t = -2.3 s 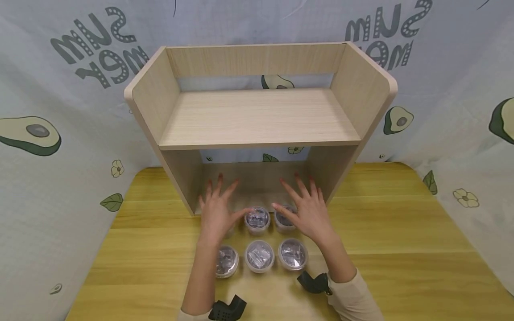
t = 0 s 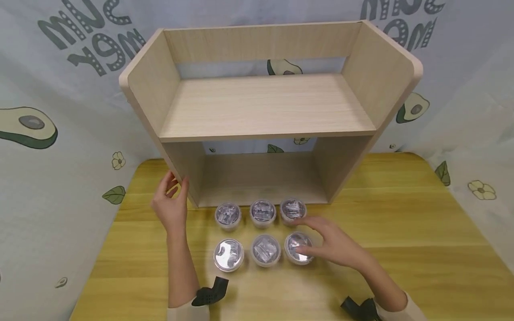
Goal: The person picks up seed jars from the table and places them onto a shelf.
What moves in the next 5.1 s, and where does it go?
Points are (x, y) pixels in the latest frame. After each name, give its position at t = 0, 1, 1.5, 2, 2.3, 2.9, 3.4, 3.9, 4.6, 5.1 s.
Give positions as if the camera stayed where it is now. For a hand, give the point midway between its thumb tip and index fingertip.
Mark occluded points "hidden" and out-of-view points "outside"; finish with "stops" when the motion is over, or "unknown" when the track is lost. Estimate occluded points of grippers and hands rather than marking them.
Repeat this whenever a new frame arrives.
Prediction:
clear lidded seed jar: (299, 249) (301, 249) (300, 250) (300, 249) (301, 249) (309, 241) (321, 231) (328, 226) (329, 215) (331, 208)
right hand: (303, 237) (304, 253) (306, 253) (307, 253) (306, 253) (315, 244) (327, 235) (333, 231) (336, 219) (339, 212)

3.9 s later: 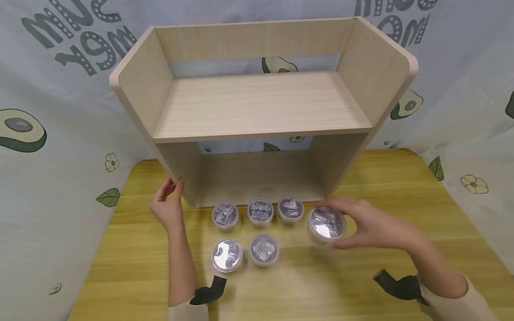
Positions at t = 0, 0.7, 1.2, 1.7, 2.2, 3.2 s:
clear lidded seed jar: (326, 225) (327, 214) (329, 207) (333, 186) (334, 163) (330, 103)
right hand: (332, 229) (334, 218) (337, 211) (341, 188) (346, 162) (339, 93)

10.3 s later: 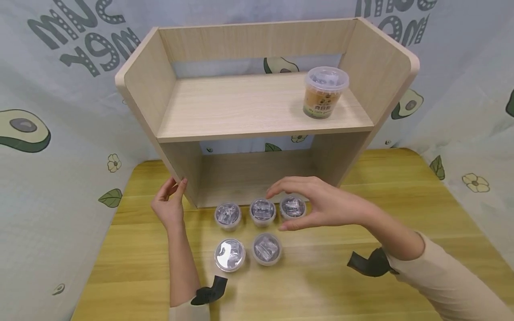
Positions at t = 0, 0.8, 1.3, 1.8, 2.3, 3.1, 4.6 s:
right hand: (283, 216) (273, 237) (267, 249) (267, 253) (268, 256) stops

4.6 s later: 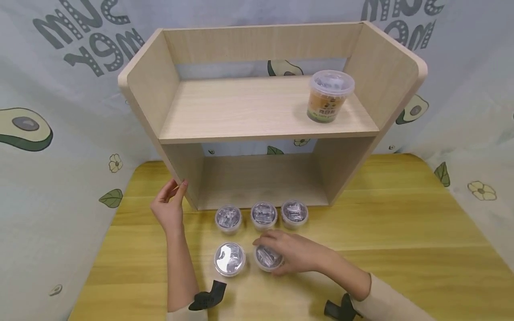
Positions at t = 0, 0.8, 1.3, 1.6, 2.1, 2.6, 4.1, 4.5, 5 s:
clear lidded seed jar: (269, 256) (272, 247) (273, 242) (277, 232) (281, 223) (284, 212) (282, 144) (281, 120) (277, 102)
right hand: (273, 262) (274, 253) (276, 247) (279, 237) (283, 227) (287, 217) (286, 144) (283, 118) (278, 97)

